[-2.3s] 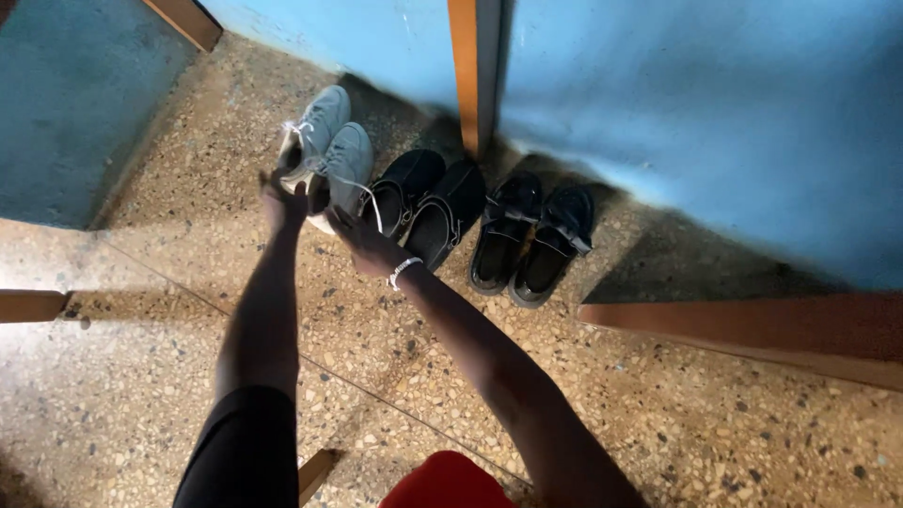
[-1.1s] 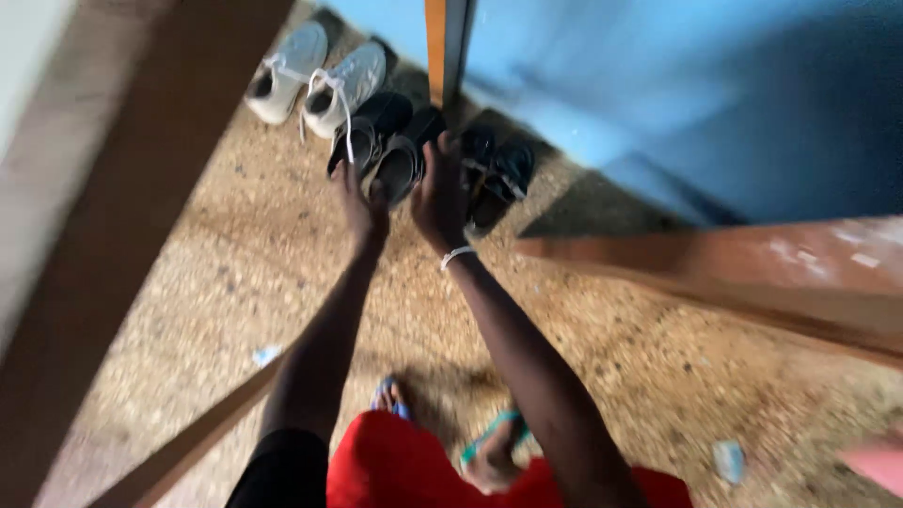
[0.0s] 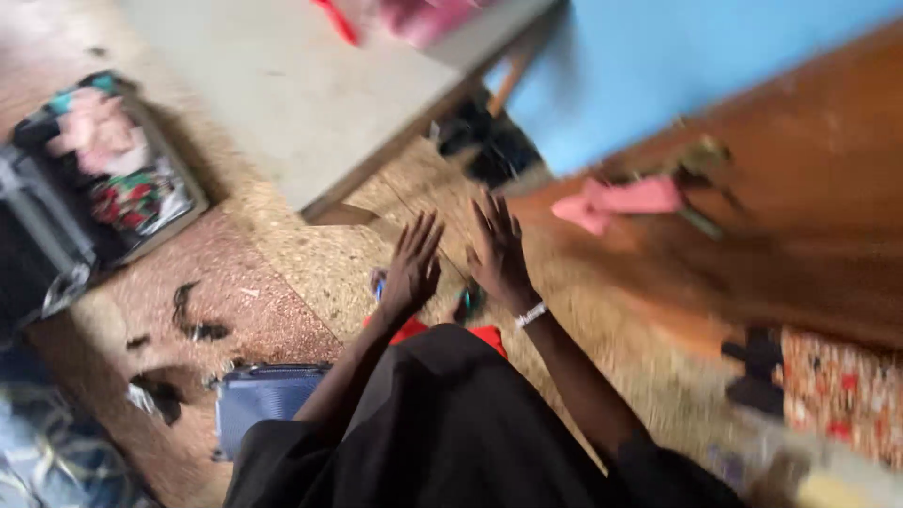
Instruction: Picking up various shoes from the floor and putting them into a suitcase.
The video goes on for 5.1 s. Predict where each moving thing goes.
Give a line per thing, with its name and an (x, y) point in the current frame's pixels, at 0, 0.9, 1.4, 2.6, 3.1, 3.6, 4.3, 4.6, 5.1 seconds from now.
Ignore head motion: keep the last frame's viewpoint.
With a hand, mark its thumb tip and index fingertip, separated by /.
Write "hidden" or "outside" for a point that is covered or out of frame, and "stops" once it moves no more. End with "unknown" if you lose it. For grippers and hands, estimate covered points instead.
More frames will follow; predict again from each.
left hand: (433, 253)/(439, 215) (97, 396)/(51, 378) outside outside outside outside outside outside (22, 332)/outside
right hand: (469, 249)/(474, 198) (150, 307)/(90, 277) (50, 221)/outside outside outside outside outside outside outside

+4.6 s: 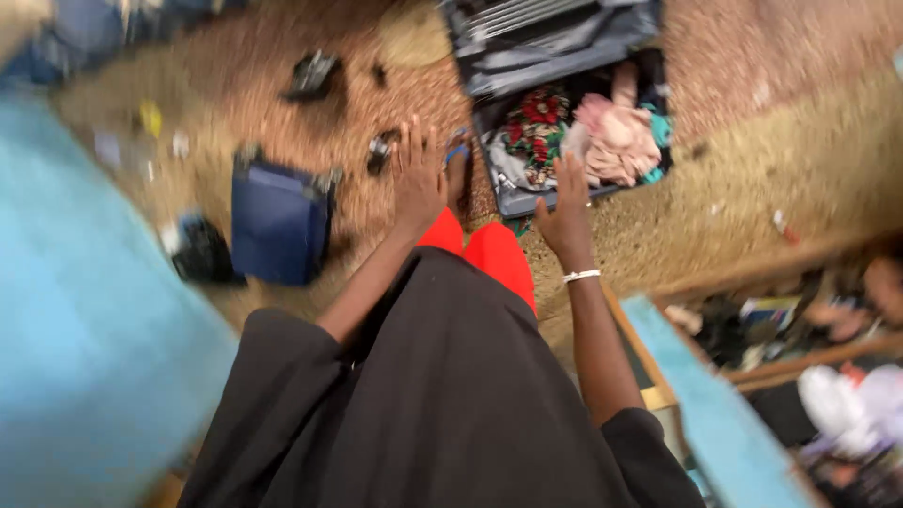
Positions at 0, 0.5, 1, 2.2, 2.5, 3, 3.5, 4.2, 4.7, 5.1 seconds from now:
navy blue hard-shell suitcase: (281, 222) (281, 222) (281, 222) (282, 227) (288, 218) (299, 214) (321, 213) (351, 202) (316, 222) (289, 236)
left hand: (438, 174)/(430, 129) (356, 314)/(318, 304) (281, 341)/(243, 346) (300, 274)/(302, 286) (302, 272)/(299, 282) (303, 272)/(315, 275) (303, 265)/(303, 271) (266, 242)/(252, 247) (319, 167)/(304, 152) (301, 179)/(293, 173)
right hand: (539, 201)/(557, 160) (442, 242)/(415, 215) (331, 279)/(298, 258) (303, 196)/(311, 183) (314, 185)/(324, 174) (328, 176)/(338, 168) (373, 190)/(385, 194) (394, 175)/(397, 173) (401, 209)/(399, 207) (391, 190)/(392, 192)

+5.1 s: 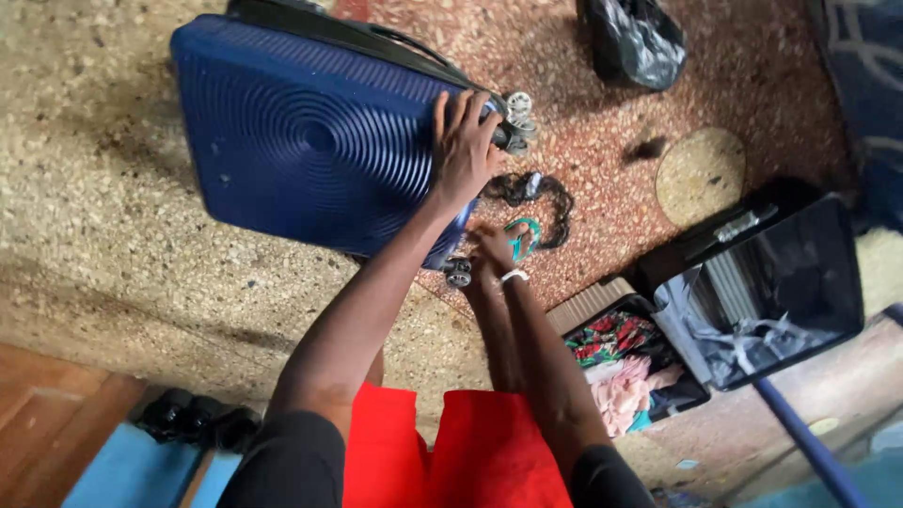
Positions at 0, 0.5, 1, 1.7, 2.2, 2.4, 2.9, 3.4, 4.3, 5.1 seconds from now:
navy blue hard-shell suitcase: (325, 137) (370, 140) (305, 167) (289, 151) (286, 157) (285, 158) (299, 167) (323, 164) (352, 159) (329, 155)
left hand: (486, 143)/(492, 119) (507, 157)/(517, 130) (254, 188)/(230, 200) (288, 201)/(249, 209) (251, 216)/(218, 224) (225, 223)/(197, 229) (274, 173)/(217, 163) (248, 183)/(187, 174) (256, 187)/(197, 182) (498, 161)/(508, 149)
right hand: (474, 230)/(468, 227) (509, 207)/(508, 195) (326, 108)/(314, 90) (257, 182)/(261, 193) (291, 213)/(283, 198) (304, 218)/(308, 212) (271, 209)/(275, 208) (274, 23)/(276, 12) (534, 120)/(531, 125) (513, 146)/(506, 152)

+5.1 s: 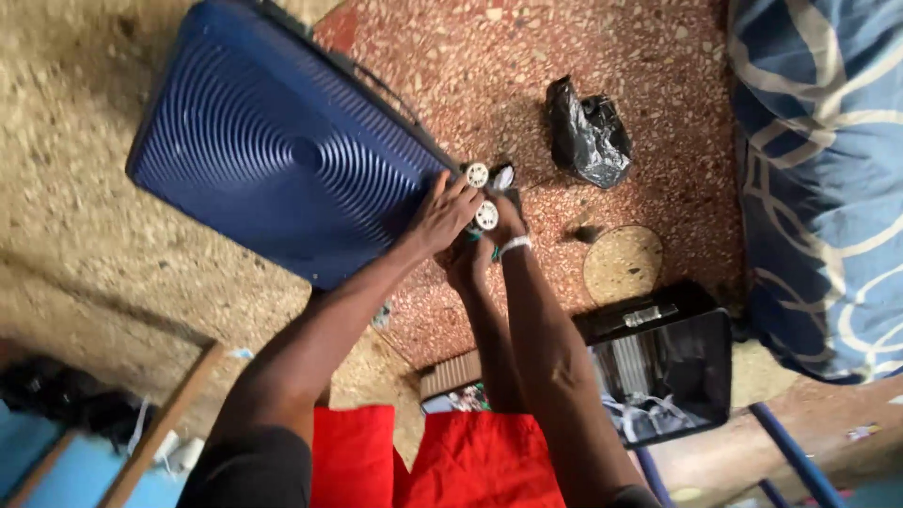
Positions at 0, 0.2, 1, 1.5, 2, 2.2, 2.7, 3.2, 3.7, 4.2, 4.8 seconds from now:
navy blue hard-shell suitcase: (296, 145) (297, 146) (311, 143) (312, 145) (273, 201) (265, 224) (121, 259) outside outside outside outside
left hand: (468, 201)/(481, 191) (468, 203)/(486, 193) (479, 188)/(494, 150) (375, 91)/(359, 74) (308, 156)/(282, 101) (277, 211)/(263, 152) (156, 333)/(101, 303) outside outside outside outside
right hand: (486, 185)/(478, 187) (497, 207)/(477, 196) (531, 190)/(523, 193) (400, 74)/(413, 52) (364, 142)/(384, 138) (332, 193)/(337, 170) (194, 332)/(211, 287) outside outside outside outside

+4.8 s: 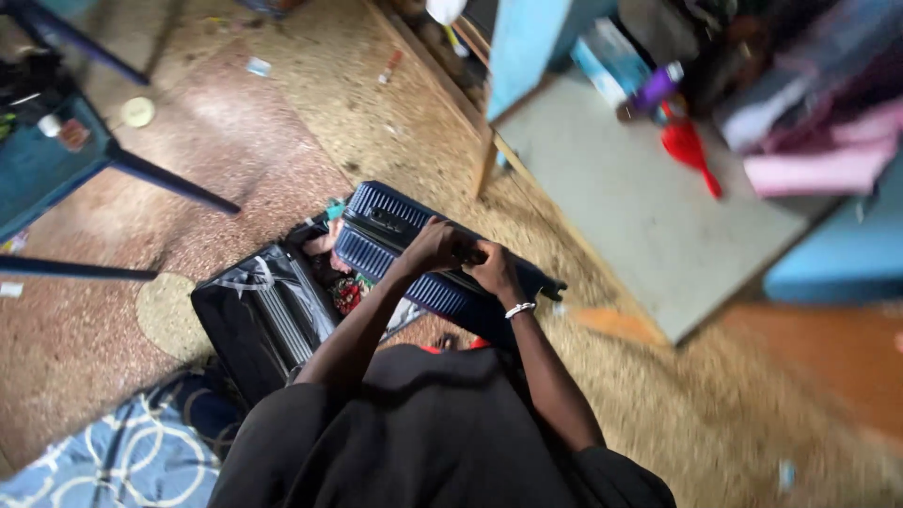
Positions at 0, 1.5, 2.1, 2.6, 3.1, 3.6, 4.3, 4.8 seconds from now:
navy blue hard-shell suitcase: (435, 262) outside outside outside outside outside outside outside
left hand: (461, 262)/(468, 250) outside outside outside outside outside outside outside
right hand: (462, 265)/(467, 253) outside outside outside outside outside outside outside

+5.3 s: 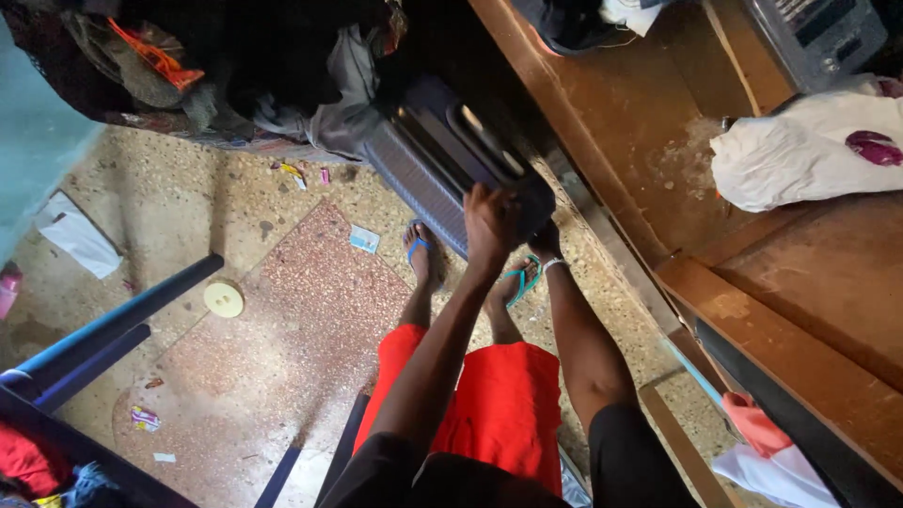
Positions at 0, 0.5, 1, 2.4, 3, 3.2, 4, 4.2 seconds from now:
navy blue hard-shell suitcase: (459, 172) (484, 206) (506, 171) (494, 176) (494, 176) (494, 176) hidden hidden
left hand: (514, 207)/(508, 194) (454, 221)/(421, 199) (469, 192)/(420, 163) (611, 479)/(686, 450) outside outside outside outside
right hand: (531, 222)/(530, 209) (558, 236)/(569, 220) (569, 203)/(592, 185) (627, 499)/(698, 466) outside outside outside outside

